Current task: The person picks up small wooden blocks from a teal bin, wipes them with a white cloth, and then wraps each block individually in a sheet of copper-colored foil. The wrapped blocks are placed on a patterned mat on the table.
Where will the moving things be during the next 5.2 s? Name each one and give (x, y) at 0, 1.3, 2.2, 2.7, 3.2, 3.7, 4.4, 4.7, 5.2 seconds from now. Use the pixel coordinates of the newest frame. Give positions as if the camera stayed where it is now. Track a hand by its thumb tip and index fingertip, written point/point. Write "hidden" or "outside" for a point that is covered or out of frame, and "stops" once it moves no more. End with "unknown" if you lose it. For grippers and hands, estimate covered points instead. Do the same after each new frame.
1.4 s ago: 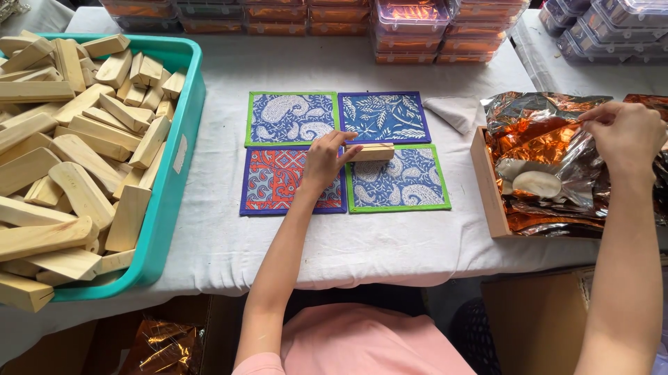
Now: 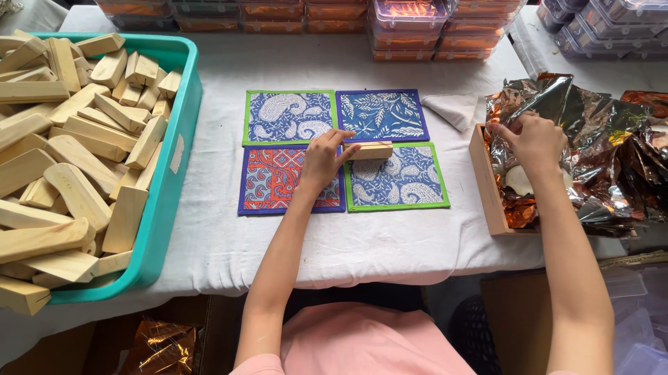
copper and silver foil sheet: (553, 120) (469, 66) (347, 97) (350, 123) (335, 119) (328, 117) (326, 112) (333, 116) (376, 140)
small wooden block: (368, 151) (374, 151) (374, 151) (374, 151) (374, 151) (373, 150) (376, 151) (404, 131) (400, 116)
left hand: (362, 148)/(354, 135) (362, 140)/(348, 116) (336, 132)/(320, 112) (349, 131)/(332, 111) (373, 154)/(362, 134) (359, 141)/(357, 138) (351, 132)/(351, 127) (361, 146)/(357, 138) (370, 171)/(376, 158)
right hand: (490, 130)/(515, 131) (506, 80)/(503, 76) (378, 134)/(374, 123) (383, 130)/(387, 119) (392, 134)/(399, 123) (379, 162)/(400, 126) (385, 165)/(388, 141) (408, 145)/(420, 129) (404, 134)/(416, 114)

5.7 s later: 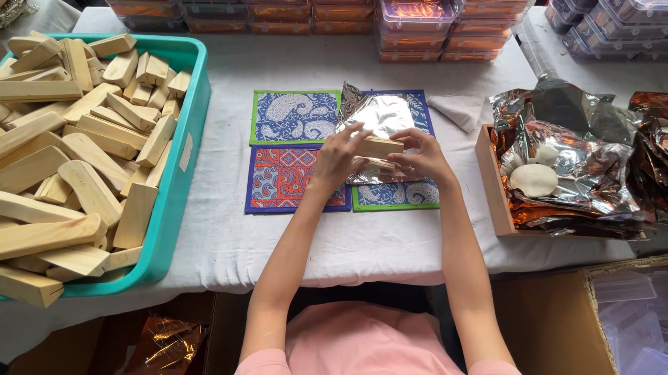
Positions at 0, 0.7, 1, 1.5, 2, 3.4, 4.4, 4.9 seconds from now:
copper and silver foil sheet: (380, 127) (368, 120) (368, 115) (368, 127) (370, 131) (373, 127) stops
left hand: (368, 159)/(368, 130) (371, 167)/(369, 139) (371, 166)/(369, 136) (371, 168)/(362, 132) (370, 167)/(363, 134) (384, 163)/(376, 152) (372, 159)/(367, 147) (373, 155)/(362, 152)

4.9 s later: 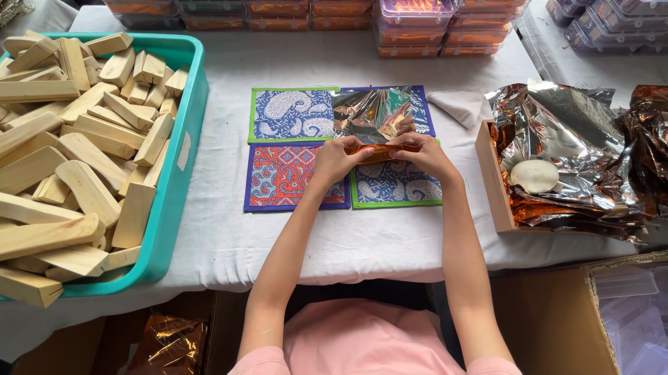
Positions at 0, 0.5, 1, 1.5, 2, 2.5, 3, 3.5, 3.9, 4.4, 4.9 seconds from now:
copper and silver foil sheet: (376, 123) (378, 125) (378, 121) (376, 130) (377, 134) (379, 132) (378, 140) (379, 138) (376, 141) (383, 119) (391, 126)
left hand: (372, 152)/(361, 150) (384, 161)/(378, 149) (377, 158)/(372, 144) (380, 163)/(376, 149) (378, 157)/(372, 147) (377, 156)/(364, 147) (370, 173)/(363, 144) (371, 167)/(356, 150) (372, 166)/(373, 142) (372, 141)/(361, 124) (382, 145)/(384, 136)
right hand: (394, 155)/(389, 144) (390, 151)/(390, 142) (391, 143)/(389, 139) (393, 140)/(401, 142) (378, 159)/(382, 147) (380, 171)/(382, 144) (382, 172)/(381, 146) (383, 162)/(383, 145) (380, 157)/(387, 146) (435, 120)/(455, 91) (403, 132)/(388, 123)

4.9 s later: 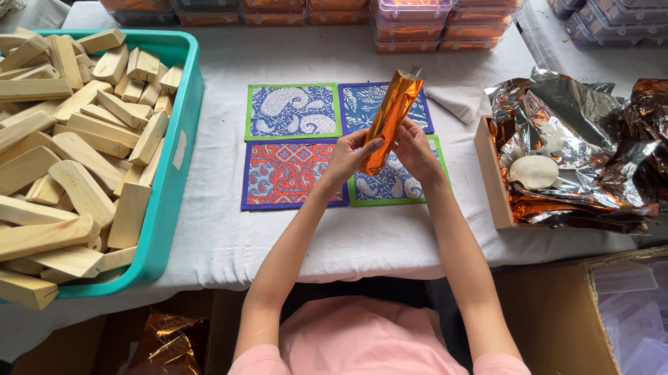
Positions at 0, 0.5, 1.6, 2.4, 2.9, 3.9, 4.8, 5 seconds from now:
copper and silver foil sheet: (389, 121) (393, 125) (361, 152) (371, 147) (369, 148) (381, 141) (367, 125) (371, 124)
left hand: (380, 141)/(383, 131) (383, 146)/(392, 141) (358, 159)/(354, 126) (352, 155)/(347, 141) (351, 153)/(342, 135) (371, 158)/(370, 137) (367, 138)/(360, 128) (371, 138)/(359, 125)
right hand: (401, 127)/(387, 118) (406, 128)/(395, 119) (368, 156)/(370, 141) (395, 140)/(395, 133) (391, 144)/(396, 143) (431, 108)/(420, 105) (379, 129)/(377, 123) (372, 132)/(377, 120)

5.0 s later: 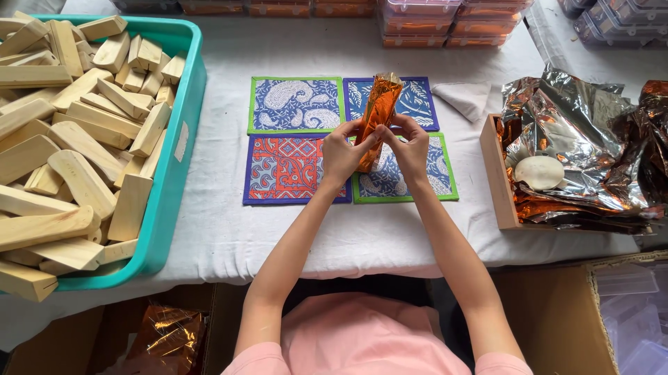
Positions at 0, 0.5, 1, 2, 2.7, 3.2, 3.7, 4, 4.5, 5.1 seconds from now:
copper and silver foil sheet: (378, 120) (384, 115) (373, 140) (373, 139) (376, 138) (384, 139) (383, 132) (343, 98) (302, 91) (295, 99)
left hand: (377, 134)/(365, 120) (380, 140)/(370, 115) (362, 144)/(350, 104) (352, 139)/(352, 121) (360, 153)/(365, 128) (361, 154)/(363, 129) (361, 149)/(358, 125) (331, 121)/(321, 109) (295, 109)/(293, 123) (283, 115)/(267, 110)
right hand: (378, 128)/(384, 116) (380, 127)/(397, 109) (370, 151)/(363, 134) (371, 149)/(359, 133) (374, 146)/(373, 121) (410, 122)/(418, 106) (412, 111)/(412, 108) (417, 109)/(418, 106) (415, 109)/(415, 105) (413, 113)/(415, 106)

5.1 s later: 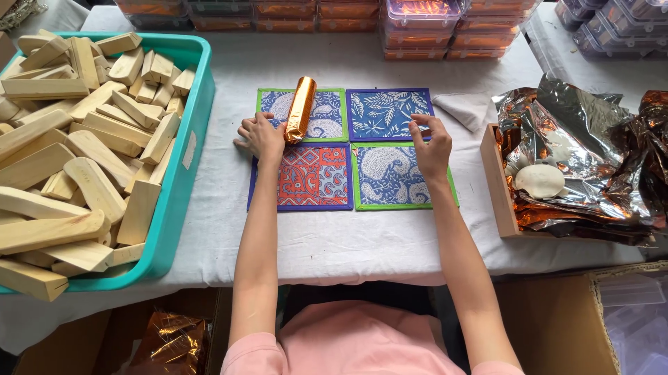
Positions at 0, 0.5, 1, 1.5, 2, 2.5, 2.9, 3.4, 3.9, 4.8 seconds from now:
white cloth: (466, 109) (466, 109) (453, 105) (366, 122) (385, 126) (386, 129) (390, 127) (396, 127) (395, 127) (438, 121)
small wooden block: hidden hidden hidden hidden hidden hidden hidden hidden (139, 135) (379, 141)
small wooden block: hidden hidden hidden hidden hidden hidden hidden hidden (155, 139) (389, 145)
left hand: (285, 124)/(269, 119) (308, 112)/(303, 104) (343, 127)/(344, 120) (362, 138)/(350, 123) (394, 162)/(395, 151) (171, 89)/(153, 73) (144, 127)/(110, 90) (173, 136)/(131, 120) (168, 141)/(128, 114) (387, 153)/(378, 129)
right hand: (410, 122)/(413, 116) (408, 130)/(430, 110) (426, 124)/(440, 110) (379, 136)/(377, 126) (404, 130)/(398, 127) (409, 126)/(401, 122) (412, 124)/(402, 121) (420, 123)/(410, 119) (421, 122)/(410, 119) (468, 115)/(458, 110)

